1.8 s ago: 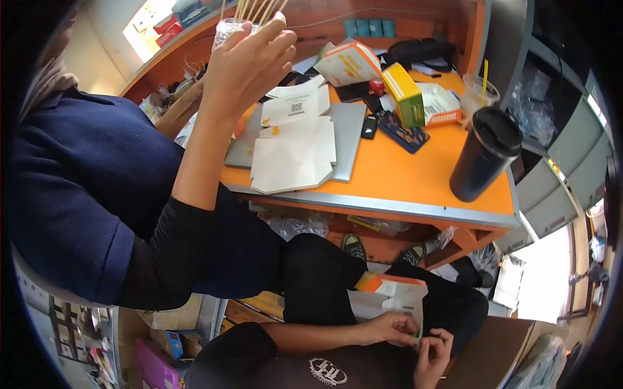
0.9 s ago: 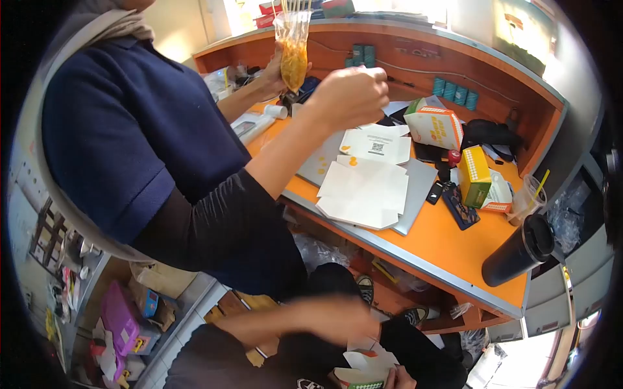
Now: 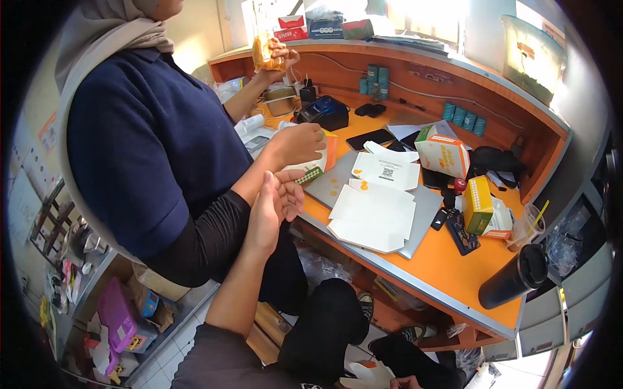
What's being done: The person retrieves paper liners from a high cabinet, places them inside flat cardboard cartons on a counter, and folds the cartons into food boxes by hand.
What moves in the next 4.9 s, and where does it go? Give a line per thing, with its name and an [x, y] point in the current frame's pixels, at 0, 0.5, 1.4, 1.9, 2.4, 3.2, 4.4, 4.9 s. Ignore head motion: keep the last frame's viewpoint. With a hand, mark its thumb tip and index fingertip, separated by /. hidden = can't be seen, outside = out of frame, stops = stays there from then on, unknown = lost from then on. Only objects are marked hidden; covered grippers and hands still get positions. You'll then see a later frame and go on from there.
green and orange folded food carton: [370, 375] [374, 383] [492, 344] [496, 145] [482, 150] stops
left hand: [263, 170]/[302, 176] [247, 164]/[260, 151] [242, 143]/[251, 140] [433, 101]/[438, 92] [320, 275]/[324, 273] [406, 333]/[403, 332] unknown
right hand: [396, 381]/[399, 383] [403, 382]/[406, 385] [566, 330]/[563, 338] [565, 129]/[569, 126] [559, 356]/[554, 354] [559, 358]/[552, 359] unknown

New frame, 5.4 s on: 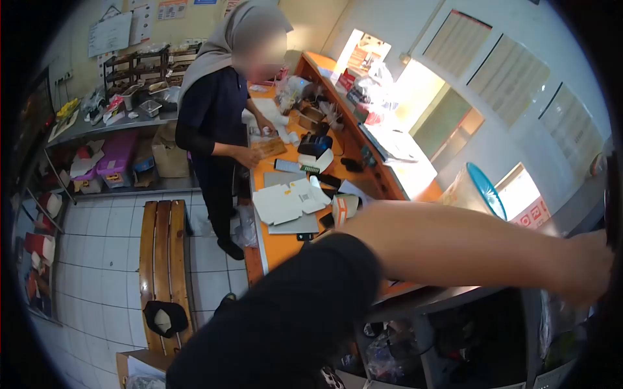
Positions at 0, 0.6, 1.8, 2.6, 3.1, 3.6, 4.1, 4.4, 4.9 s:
wad of white paper napkins: hidden hidden hidden hidden hidden hidden [316, 174] [304, 167] [284, 182]

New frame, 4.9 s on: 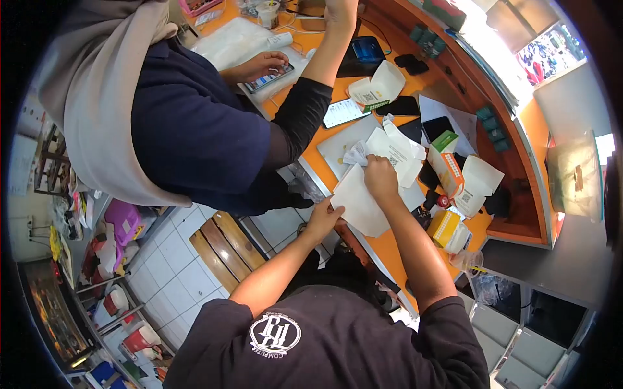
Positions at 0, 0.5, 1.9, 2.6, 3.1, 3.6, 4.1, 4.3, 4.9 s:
flat unfolded white carton: [375, 187] [388, 197] [396, 197] stops
wad of white paper napkins: [357, 154] [374, 137] [360, 146] [304, 154] [374, 138] [346, 153] [366, 163] [372, 166] [392, 165]
left hand: [343, 207]/[343, 198] [355, 222]/[352, 206] [332, 191]/[326, 175] [338, 202]/[344, 188] [321, 216]/[326, 205] [347, 193]/[354, 190] [347, 213]/[332, 179] [362, 216]/[339, 176] [315, 177]/[310, 174]
right hand: [371, 166]/[371, 160] [378, 143]/[373, 143] [368, 149]/[366, 145] [322, 154]/[321, 148] [384, 140]/[385, 136] [354, 155]/[353, 152] [369, 168]/[359, 167] [375, 174]/[363, 171] [402, 175]/[390, 165]

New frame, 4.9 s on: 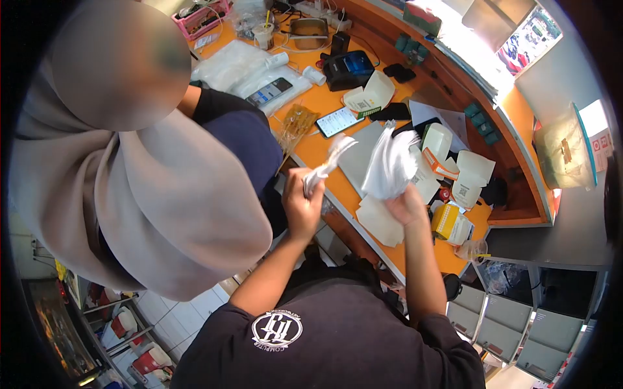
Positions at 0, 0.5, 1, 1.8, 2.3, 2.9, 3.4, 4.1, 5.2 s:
wad of white paper napkins: [389, 163] [371, 156] [387, 151] [400, 149] [372, 131] [352, 130] [334, 143] [351, 139] [319, 142]
left hand: [323, 177]/[318, 174] [329, 191]/[328, 175] [363, 187]/[366, 174] [356, 161]/[357, 149] [358, 202]/[361, 184] stops
right hand: [400, 171]/[388, 164] [377, 160]/[381, 158] [377, 157]/[379, 140] [371, 167]/[370, 151] [364, 148]/[367, 140] [353, 149]/[356, 139] [349, 156]/[350, 148] [371, 161]/[367, 150] [349, 155]/[343, 148]

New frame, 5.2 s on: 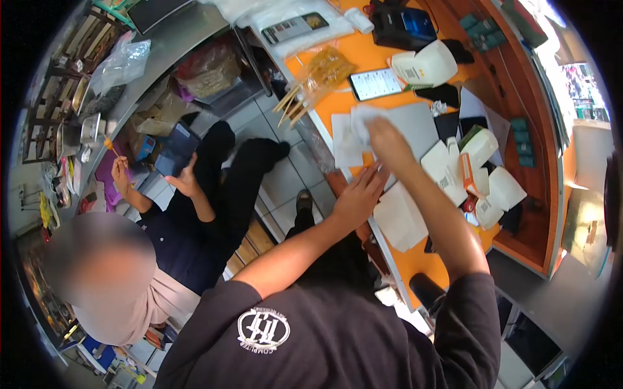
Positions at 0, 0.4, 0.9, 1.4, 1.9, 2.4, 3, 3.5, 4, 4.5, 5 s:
flat unfolded white carton: [414, 204] [414, 204] [414, 204] [414, 204] [414, 204] [426, 200] [428, 201] [431, 199] [417, 202] stops
silver laptop: [407, 136] [407, 136] [407, 136] [407, 136] [407, 136] [408, 149] [423, 148] [439, 171] [465, 116] [506, 133] [501, 99]
wad of white paper napkins: [366, 124] [366, 116] [400, 117] [352, 121] [344, 123] [340, 135] stops
left hand: [377, 196]/[386, 172] [377, 198]/[385, 174] [381, 201]/[390, 176] [341, 197]/[352, 181] [361, 167]/[376, 140] [395, 135]/[389, 108] [433, 132]/[421, 119] [444, 155]/[431, 144] [391, 62]/[391, 72] [495, 92]/[486, 90] [490, 63]/[478, 60]
right hand: [383, 131]/[378, 121] [386, 133]/[380, 121] [401, 133]/[403, 119] [367, 129]/[368, 115] [394, 185]/[414, 159] [414, 242]/[415, 245] [416, 239]/[417, 229] [417, 240]/[418, 229] [411, 242]/[426, 238] [464, 318]/[471, 295] [493, 151]/[497, 129]

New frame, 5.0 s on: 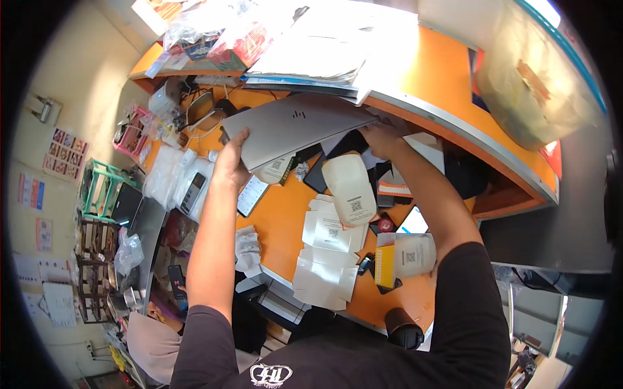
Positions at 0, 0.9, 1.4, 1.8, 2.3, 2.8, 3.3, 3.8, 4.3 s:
silver laptop: [297, 126] [325, 126] [349, 128] [363, 132] [370, 133] [366, 134] [347, 141] stops
single stained white napkin: [249, 266] [249, 266] [249, 266] [249, 266] [249, 266] [249, 266] [249, 266] [249, 266] [246, 254]
black phone: hidden [394, 143] [428, 146] [417, 137] [393, 138] [387, 124] [389, 130] [322, 174] [322, 174]
left hand: [246, 129]/[254, 128] [282, 102]/[289, 110] [319, 99]/[320, 104] [335, 103]/[332, 102] [344, 113]/[343, 110] [331, 110]/[332, 102] [274, 309]/[277, 304] [241, 270]/[219, 259] [245, 259]/[238, 250]
right hand: [374, 152]/[361, 130] [410, 161]/[413, 130] [435, 170]/[445, 138] [420, 156]/[432, 134] [398, 160]/[406, 141] [389, 146]/[397, 121] [396, 144]/[398, 127] [291, 218]/[291, 206] [248, 267]/[240, 256]

